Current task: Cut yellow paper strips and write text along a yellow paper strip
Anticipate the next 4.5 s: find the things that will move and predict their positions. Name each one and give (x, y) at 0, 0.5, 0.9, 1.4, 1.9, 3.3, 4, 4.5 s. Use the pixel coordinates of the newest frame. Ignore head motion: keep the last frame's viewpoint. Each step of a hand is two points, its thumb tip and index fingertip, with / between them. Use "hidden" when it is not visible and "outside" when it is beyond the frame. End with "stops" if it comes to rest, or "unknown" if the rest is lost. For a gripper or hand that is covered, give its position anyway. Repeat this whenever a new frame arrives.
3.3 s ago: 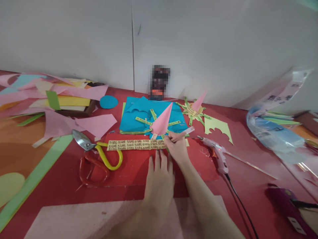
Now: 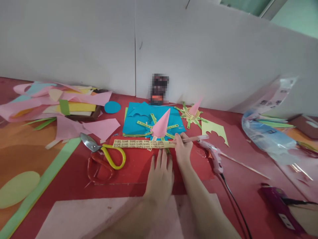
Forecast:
yellow paper strip with handwriting: (149, 144) (151, 142) (151, 142) (152, 143) (145, 144) (138, 149) (135, 149) (134, 152)
pink pen: (190, 139) (193, 143) (190, 147) (188, 146) (189, 146) (180, 137) stops
left hand: (170, 168)/(170, 155) (171, 167)/(169, 153) (165, 158)/(165, 146) (149, 145)/(156, 140) (147, 147)/(151, 143) (167, 163)/(166, 153) (169, 168)/(170, 155) (168, 171)/(170, 158)
right hand: (177, 134)/(178, 142) (180, 135)/(180, 143) (179, 132)/(175, 135) (176, 133)/(173, 137) (174, 134)/(170, 137) (167, 132)/(166, 139) (165, 131)/(168, 141) (165, 132)/(170, 141)

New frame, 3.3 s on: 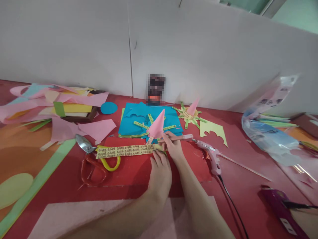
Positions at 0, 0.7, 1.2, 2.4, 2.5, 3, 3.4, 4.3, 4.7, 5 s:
left hand: (163, 165)/(163, 154) (166, 169)/(167, 157) (164, 173)/(167, 159) stops

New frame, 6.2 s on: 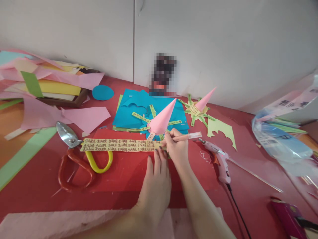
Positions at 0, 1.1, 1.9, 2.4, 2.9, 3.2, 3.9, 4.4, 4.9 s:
right hand: (167, 132)/(170, 142) (169, 133)/(172, 142) (169, 133)/(172, 142) (170, 131)/(172, 140) (172, 128)/(170, 138) (174, 128)/(171, 138) (166, 128)/(167, 140) (161, 131)/(166, 144) (162, 132)/(167, 144)

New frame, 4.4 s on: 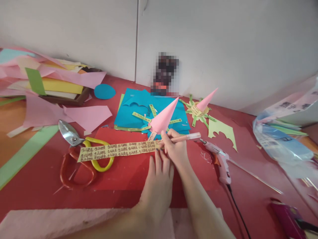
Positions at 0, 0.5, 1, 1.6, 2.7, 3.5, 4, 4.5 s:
right hand: (162, 131)/(167, 144) (163, 132)/(168, 144) (163, 133)/(168, 144) (164, 132)/(169, 143) (167, 133)/(171, 142) stops

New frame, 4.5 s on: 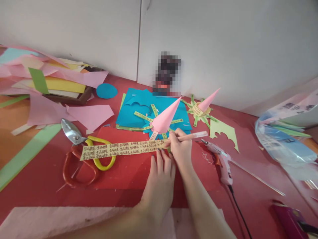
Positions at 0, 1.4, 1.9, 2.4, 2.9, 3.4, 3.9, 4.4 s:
right hand: (171, 132)/(173, 141) (172, 132)/(174, 142) (171, 133)/(174, 143) (172, 133)/(174, 142) (173, 130)/(175, 140) (174, 130)/(175, 140) (165, 134)/(169, 145) (164, 135)/(169, 145)

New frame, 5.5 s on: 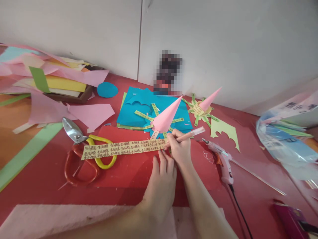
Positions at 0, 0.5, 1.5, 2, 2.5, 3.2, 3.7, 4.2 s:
right hand: (168, 134)/(172, 144) (167, 134)/(171, 144) (168, 134)/(172, 144) (171, 127)/(169, 141) (167, 131)/(169, 143) (167, 133)/(169, 144) (169, 132)/(170, 144) (169, 132)/(170, 144)

